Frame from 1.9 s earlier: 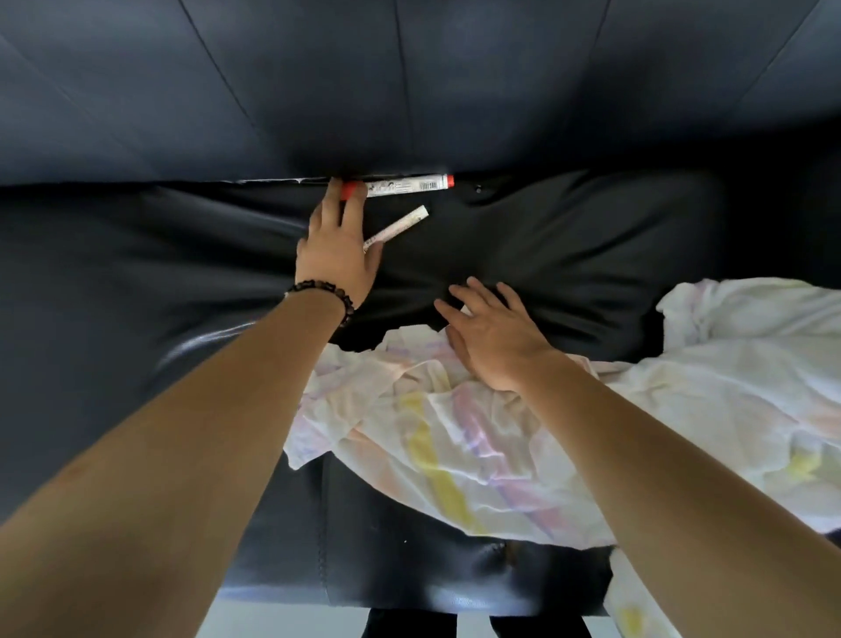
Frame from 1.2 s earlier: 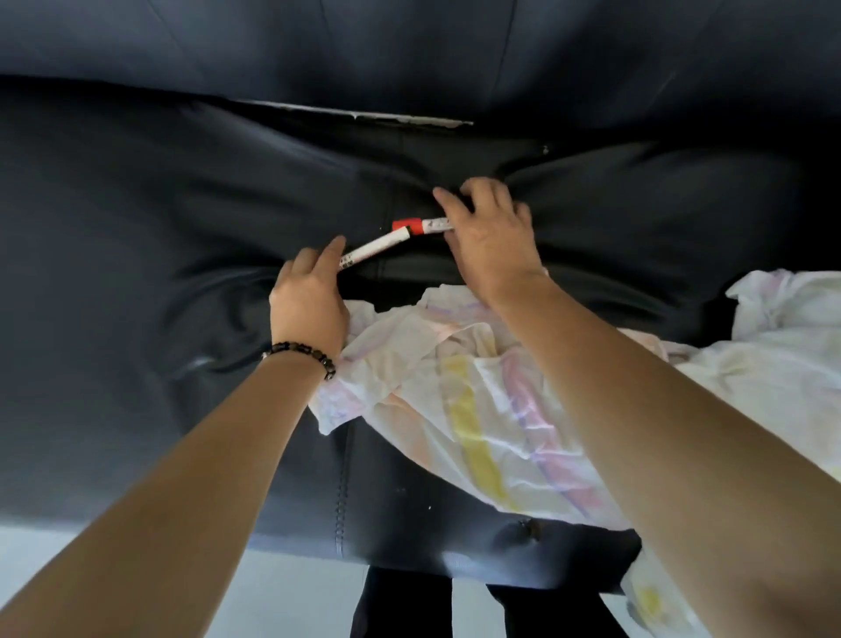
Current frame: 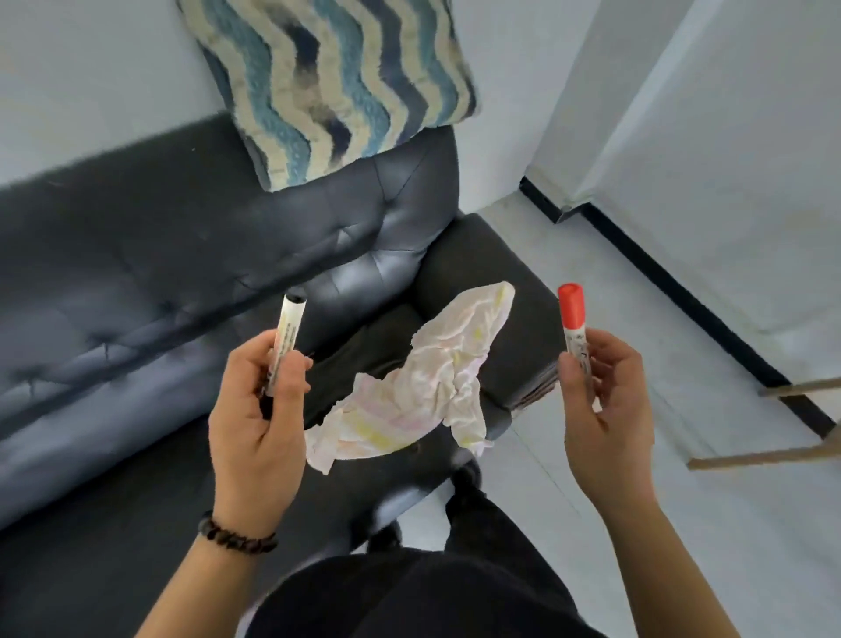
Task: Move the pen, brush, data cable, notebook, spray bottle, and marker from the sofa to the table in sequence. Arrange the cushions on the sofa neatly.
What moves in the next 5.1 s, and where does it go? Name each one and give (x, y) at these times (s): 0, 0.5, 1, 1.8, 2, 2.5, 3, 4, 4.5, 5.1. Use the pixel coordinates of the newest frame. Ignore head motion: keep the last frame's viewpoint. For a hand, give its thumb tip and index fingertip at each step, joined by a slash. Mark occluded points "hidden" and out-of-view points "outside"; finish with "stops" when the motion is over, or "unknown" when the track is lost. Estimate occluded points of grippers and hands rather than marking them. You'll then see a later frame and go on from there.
white marker with red cap: (577, 342) outside outside outside outside outside outside outside outside hidden
slim white pen with black cap: (282, 353) (820, 532) outside outside outside outside outside outside outside hidden
left hand: (291, 357)/(296, 342) (813, 534)/(811, 508) outside outside outside outside outside outside outside outside
right hand: (564, 361)/(577, 339) outside outside outside outside outside outside outside outside outside

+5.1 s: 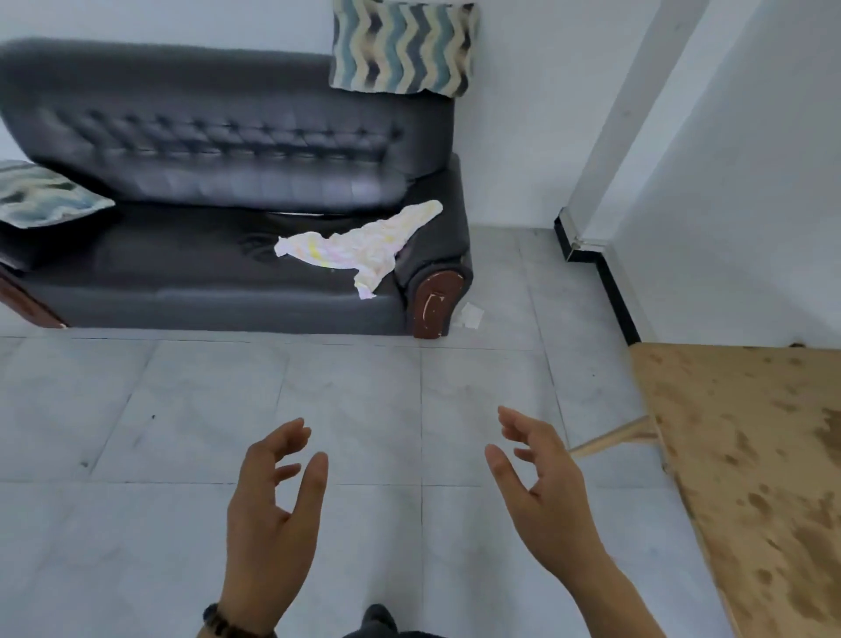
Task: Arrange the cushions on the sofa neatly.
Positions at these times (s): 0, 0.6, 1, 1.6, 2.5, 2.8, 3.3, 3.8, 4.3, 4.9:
blue and cream zigzag cushion: (42, 195) (42, 195) (42, 195) (42, 195) (42, 195) (18, 201) (56, 201) (153, 195) (154, 203) (160, 199)
left hand: (322, 462)/(307, 423) (218, 227)/(203, 216) (88, 176)/(68, 170) outside outside (1, 179)/outside (9, 164)/(11, 162) (86, 187)/(89, 181) (83, 171)/(90, 152) (88, 167)/(86, 147)
right hand: (490, 450)/(498, 412) (330, 232)/(333, 213) (197, 169)/(193, 157) (37, 104)/(39, 93) (13, 139)/(28, 137) (10, 187)/(44, 179) (53, 179)/(58, 172) (136, 193)/(147, 180) (150, 181)/(147, 154) (139, 176)/(145, 153)

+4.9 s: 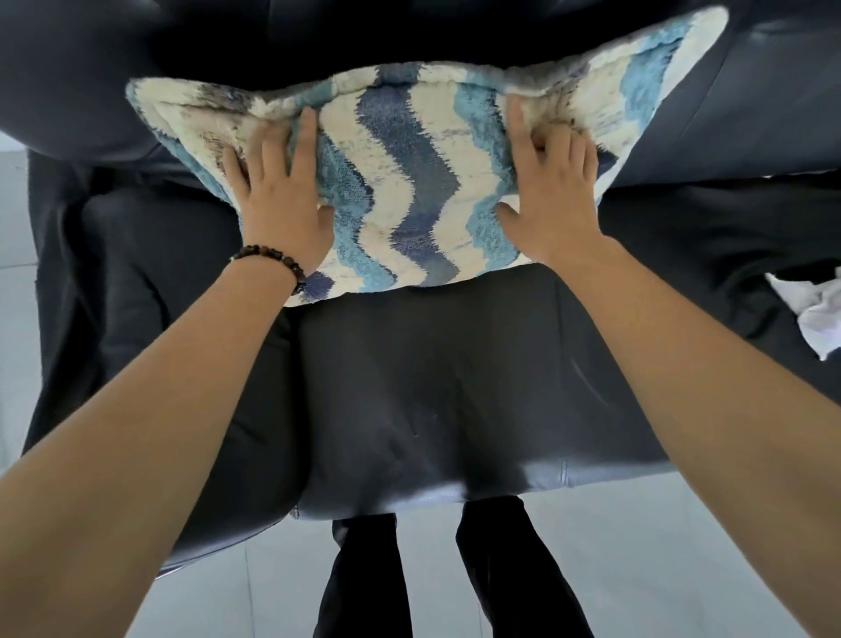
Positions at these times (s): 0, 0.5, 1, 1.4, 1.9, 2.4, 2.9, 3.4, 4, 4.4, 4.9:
left hand: (327, 201)/(298, 113) outside/(132, 605) unknown
right hand: (501, 203)/(524, 106) (564, 622)/(622, 529) unknown

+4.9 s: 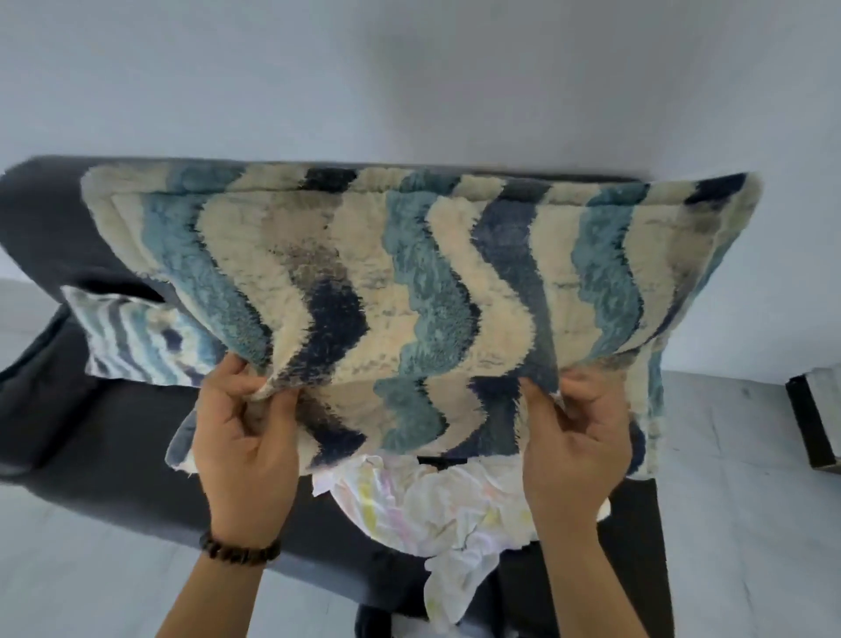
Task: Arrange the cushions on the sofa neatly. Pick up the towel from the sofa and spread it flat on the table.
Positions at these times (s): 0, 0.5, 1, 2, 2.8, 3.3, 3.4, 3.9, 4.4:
blue and cream zigzag cushion: (427, 322) (230, 375) (249, 347) (341, 362) (343, 370) stops
white towel with pastel stripes: (453, 513) (453, 513) (453, 513) (453, 513) (453, 513) (425, 540) (405, 527) (391, 488) (380, 492)
left hand: (290, 388)/(269, 389) (106, 417)/(64, 419) (165, 361)/(147, 365) (268, 365)/(261, 365) (315, 416)/(315, 388) (313, 494)/(312, 497) (298, 457)/(299, 451) (320, 460)/(322, 432) (305, 491)/(307, 486)
right hand: (526, 384)/(554, 385) (280, 429)/(248, 437) (256, 378)/(246, 377) (371, 389)/(381, 393) (371, 433)/(387, 410) (378, 546)/(400, 544) (378, 517)/(389, 528) (379, 540)/(399, 517) (386, 521)/(388, 507)

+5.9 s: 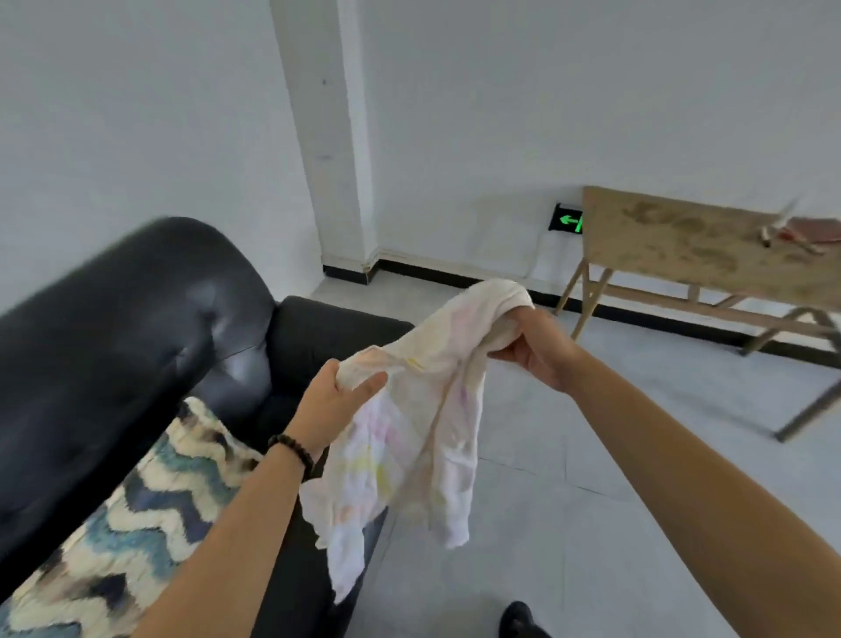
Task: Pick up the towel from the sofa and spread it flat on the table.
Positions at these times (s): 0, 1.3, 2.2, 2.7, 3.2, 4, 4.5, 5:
white towel with pastel stripes: (410, 414) (774, 136) (689, 268) (717, 238) (702, 218) (730, 259) (739, 260) (709, 273)
left hand: (389, 377)/(359, 384) outside (663, 237)/(658, 242) (668, 160)/(665, 156) (671, 140)/(662, 147) (722, 232)/(710, 228) (765, 232)/(733, 222) (768, 316)/(737, 293)
right hand: (504, 319)/(478, 315) outside (746, 269)/(739, 275) (712, 189)/(714, 199) outside/(838, 181) outside outside outside

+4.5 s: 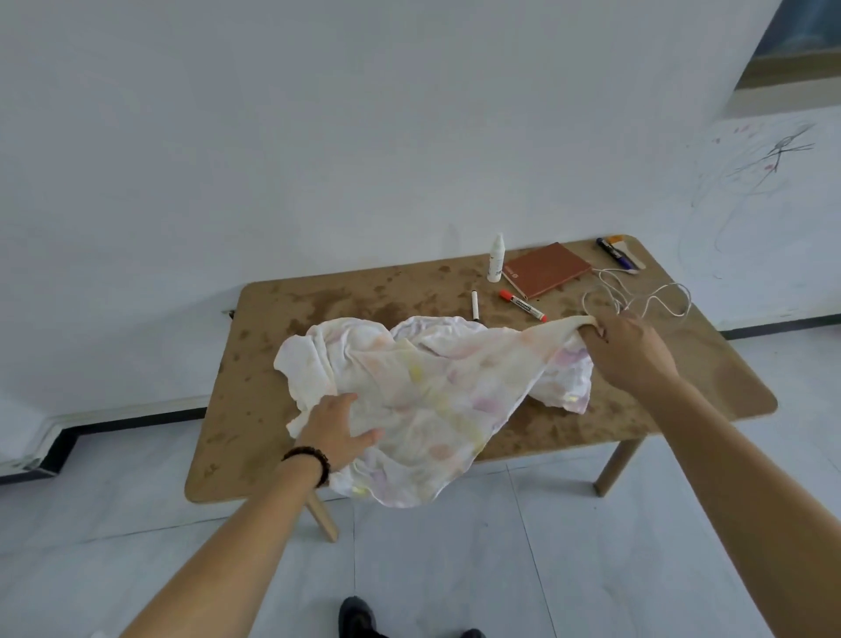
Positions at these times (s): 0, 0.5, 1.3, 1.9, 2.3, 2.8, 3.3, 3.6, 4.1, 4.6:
white towel with pastel stripes: (427, 392) (417, 392) (394, 293) (264, 192) (308, 273) (366, 273) (366, 327) (373, 334) (374, 321) (377, 338)
left hand: (384, 429)/(353, 396) (467, 509)/(431, 462) (190, 234)/(184, 236) outside (99, 73)/(67, 57) (244, 121)/(236, 138) (295, 290)/(287, 286) (288, 338)/(290, 335) (283, 315)/(278, 318) (324, 426)/(310, 402)
right hand: (593, 324)/(598, 342) (554, 406)/(545, 418) (557, 191)/(582, 195) outside (516, 52)/(574, 45) (495, 133)/(526, 137) (467, 283)/(479, 289) (450, 326)/(460, 313) (463, 292)/(463, 288) (466, 384)/(484, 395)

